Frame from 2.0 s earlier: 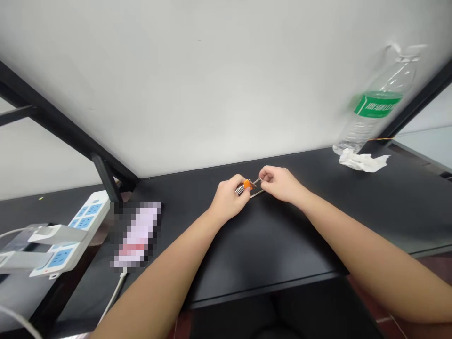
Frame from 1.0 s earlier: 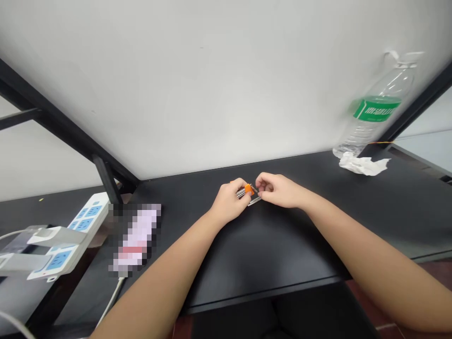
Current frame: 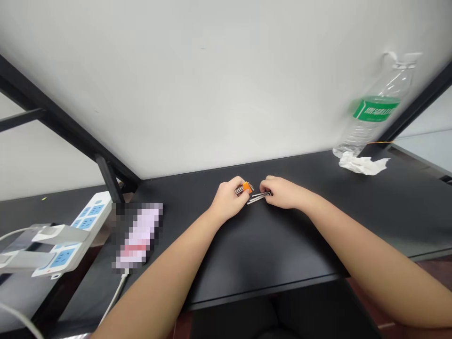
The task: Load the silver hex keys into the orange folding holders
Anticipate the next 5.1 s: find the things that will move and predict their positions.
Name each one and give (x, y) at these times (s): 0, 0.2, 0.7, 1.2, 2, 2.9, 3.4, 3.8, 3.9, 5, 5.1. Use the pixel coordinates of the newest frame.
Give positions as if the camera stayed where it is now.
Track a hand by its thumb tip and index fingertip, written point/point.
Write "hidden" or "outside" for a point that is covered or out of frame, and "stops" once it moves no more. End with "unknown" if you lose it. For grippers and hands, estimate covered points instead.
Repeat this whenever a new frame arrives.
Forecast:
silver hex key: hidden (254, 187) (258, 185) (260, 194) hidden hidden hidden hidden hidden hidden hidden
right hand: (268, 198)/(264, 196) (262, 191)/(258, 189) (267, 189)/(262, 186) (267, 196)/(264, 195) (258, 192)/(256, 188) (259, 190)/(257, 191) (258, 191)/(257, 190) (259, 194)/(259, 193) (261, 192)/(262, 192) (258, 189)/(255, 192) (259, 190)/(257, 193)

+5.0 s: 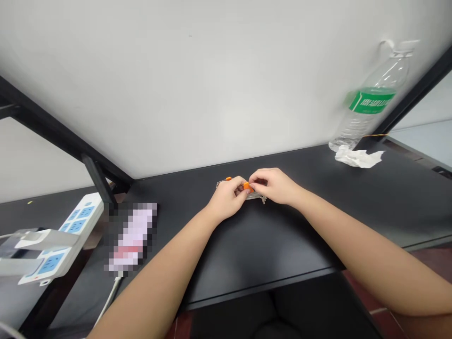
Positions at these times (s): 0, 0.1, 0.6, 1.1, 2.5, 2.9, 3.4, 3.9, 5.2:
orange hex key holder: (246, 186) (248, 186) (246, 188) (245, 188) (248, 187) (246, 180) (242, 177) (244, 178) (250, 190)
silver hex key: (255, 198) (255, 198) (255, 198) (255, 198) (265, 185) (260, 183) (259, 176) (258, 181) (257, 195)
thin silver hex key: hidden (252, 183) (254, 182) (261, 189) hidden hidden hidden hidden hidden
left hand: (250, 190)/(247, 193) (251, 191)/(248, 193) (247, 194)/(246, 195) (245, 194)/(245, 193) (247, 193)/(247, 192) (248, 185)/(247, 183) (243, 180)/(243, 179) (248, 182)/(245, 181) (249, 193)/(251, 195)
right hand: (255, 185)/(252, 189) (255, 186)/(253, 190) (265, 184)/(265, 185) (267, 190)/(268, 189) (275, 188)/(275, 189) (267, 181)/(260, 182) (267, 173)/(263, 176) (261, 182)/(259, 182) (275, 191)/(272, 192)

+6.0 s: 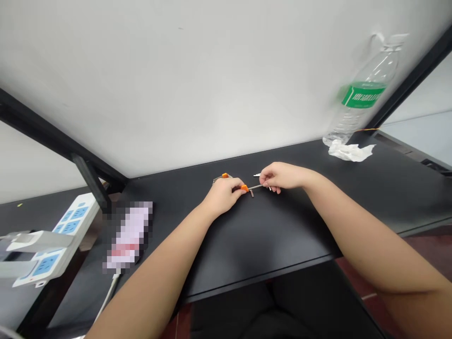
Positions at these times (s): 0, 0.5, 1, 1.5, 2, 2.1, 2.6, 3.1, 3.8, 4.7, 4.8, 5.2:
silver hex key: hidden hidden (257, 175) (262, 176) (255, 187) (254, 188) (255, 187) (252, 191) (251, 190) hidden hidden hidden
silver hex key: hidden hidden hidden hidden hidden hidden hidden hidden (262, 176) (254, 186) stops
right hand: (267, 187)/(266, 187) (262, 188)/(259, 190) (265, 181)/(262, 180) (271, 178)/(270, 180) (270, 189)/(268, 190) (270, 190)/(267, 191) (269, 188)/(266, 191) (254, 190)/(248, 192) (274, 179)/(272, 181) (266, 186)/(265, 189) (265, 185)/(264, 188) (261, 184)/(261, 185)

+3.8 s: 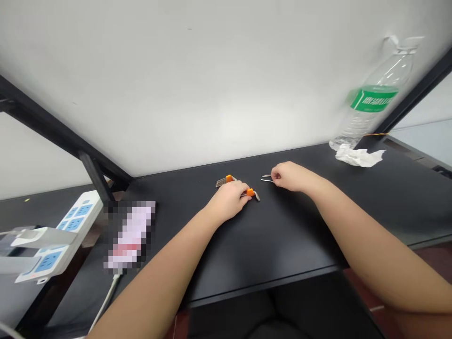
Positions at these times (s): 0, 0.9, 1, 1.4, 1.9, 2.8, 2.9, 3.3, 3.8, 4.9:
silver hex key: (268, 180) (260, 190) (260, 190) (258, 188) (256, 193) (256, 195) hidden hidden hidden hidden
silver hex key: (266, 176) hidden hidden hidden hidden (271, 178) (271, 182) (261, 190) (259, 189) hidden
right hand: (280, 183)/(278, 185) (272, 191)/(271, 193) (271, 189)/(270, 192) (266, 188)/(267, 189) (254, 198)/(255, 195) (281, 182)/(280, 184) (282, 187)/(281, 187) (276, 195)/(273, 194) (275, 194)/(272, 193) (257, 195)/(254, 198)

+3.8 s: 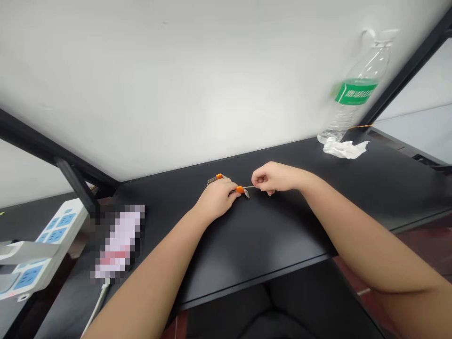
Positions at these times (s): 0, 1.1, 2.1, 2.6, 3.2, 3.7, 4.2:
thin silver hex key: (260, 172) (260, 172) (257, 177) (258, 188) (248, 188) (248, 187) hidden
right hand: (265, 191)/(262, 190) (248, 192)/(245, 195) (268, 179)/(268, 182) (264, 185)/(265, 187) (265, 191)/(263, 192) (260, 186)/(257, 191) (246, 194)/(244, 197)

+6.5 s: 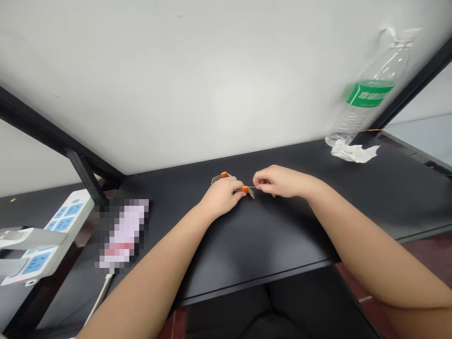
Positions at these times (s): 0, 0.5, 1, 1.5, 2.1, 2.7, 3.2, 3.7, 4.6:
orange hex key holder: (245, 189) (246, 189) (245, 189) (245, 189) (246, 187) (245, 190) (253, 181) (272, 154) (275, 155)
left hand: (245, 192)/(243, 196) (245, 191)/(241, 197) (245, 191)/(245, 194) (244, 192)/(239, 196) (244, 191)/(241, 195) (240, 190)/(239, 197) (243, 187)/(241, 190) (225, 180)/(227, 178) (228, 182)/(233, 185)
right hand: (263, 188)/(265, 191) (253, 183)/(256, 187) (251, 187)/(249, 191) (255, 188)/(252, 191) (249, 190)/(248, 191) (252, 191)/(250, 192) (260, 181)/(256, 183) (269, 162)/(267, 154) (255, 179)/(252, 175)

